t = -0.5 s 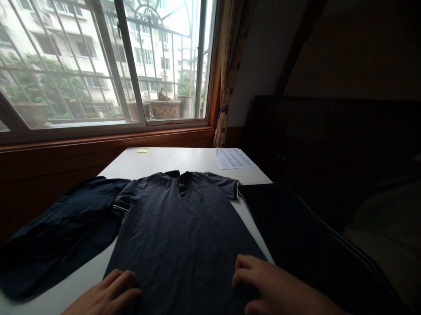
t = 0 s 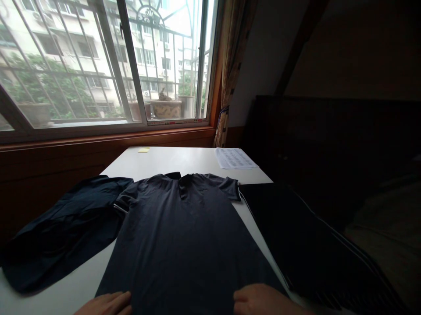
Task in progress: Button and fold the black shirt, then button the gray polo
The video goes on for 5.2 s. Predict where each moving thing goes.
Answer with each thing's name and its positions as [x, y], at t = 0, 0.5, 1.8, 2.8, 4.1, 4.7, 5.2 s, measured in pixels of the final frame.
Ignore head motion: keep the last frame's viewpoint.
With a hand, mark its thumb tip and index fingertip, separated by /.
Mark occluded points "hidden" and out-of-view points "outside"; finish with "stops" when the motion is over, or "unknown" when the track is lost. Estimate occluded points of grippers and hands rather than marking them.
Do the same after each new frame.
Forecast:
gray polo shirt with black collar: [183, 241] [182, 251] [182, 252] [177, 248] [177, 232] [176, 233] [178, 236]

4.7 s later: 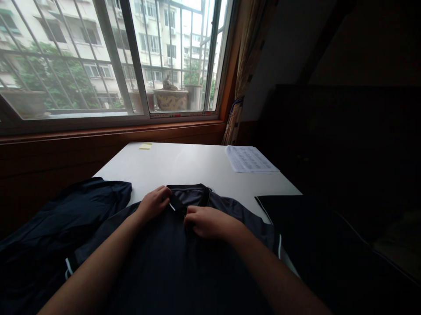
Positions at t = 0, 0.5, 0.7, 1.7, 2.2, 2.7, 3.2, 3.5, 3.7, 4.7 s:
gray polo shirt with black collar: [182, 261] [184, 266] [185, 266] [185, 253] stops
right hand: [197, 227]/[185, 229] [195, 225]/[196, 228] [194, 227]/[194, 229] [197, 228]/[197, 231] [196, 227]/[194, 228] [196, 225]/[194, 228] stops

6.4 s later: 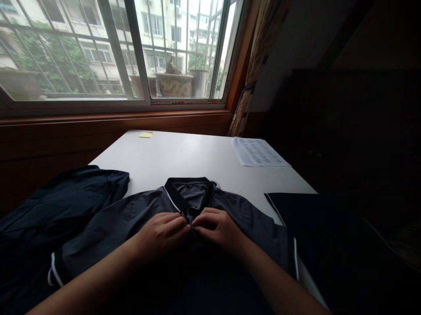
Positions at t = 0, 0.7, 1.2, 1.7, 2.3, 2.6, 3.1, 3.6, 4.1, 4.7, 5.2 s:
left hand: [188, 232]/[188, 233] [187, 231]/[190, 231] [185, 226]/[192, 222] [186, 228]/[192, 226] [186, 228]/[191, 228] [187, 228]/[192, 226] [187, 231]/[187, 233] stops

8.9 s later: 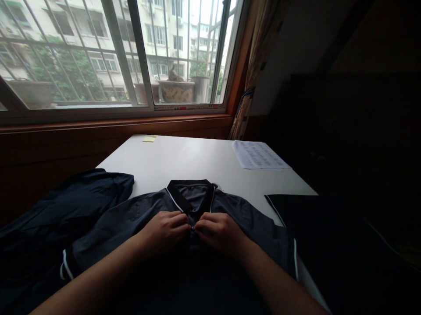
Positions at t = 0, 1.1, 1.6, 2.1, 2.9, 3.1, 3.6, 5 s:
left hand: [187, 232]/[187, 232] [190, 231]/[194, 227] [188, 237]/[198, 232] [189, 237]/[196, 227] [189, 226]/[183, 233] [186, 217]/[189, 218] [186, 218]/[187, 218] [190, 222]/[194, 219]
right hand: [197, 230]/[196, 231] [205, 218]/[201, 215] [211, 210]/[208, 208] [211, 210]/[208, 207] [211, 210]/[208, 206] [212, 208]/[208, 206] [197, 219]/[190, 210] [201, 215]/[196, 217]

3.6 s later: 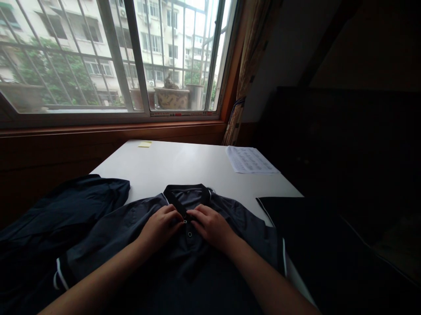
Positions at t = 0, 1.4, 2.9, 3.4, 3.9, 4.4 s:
right hand: [193, 223]/[186, 214] [197, 219]/[192, 220] [197, 220]/[193, 219] [194, 222]/[191, 224] stops

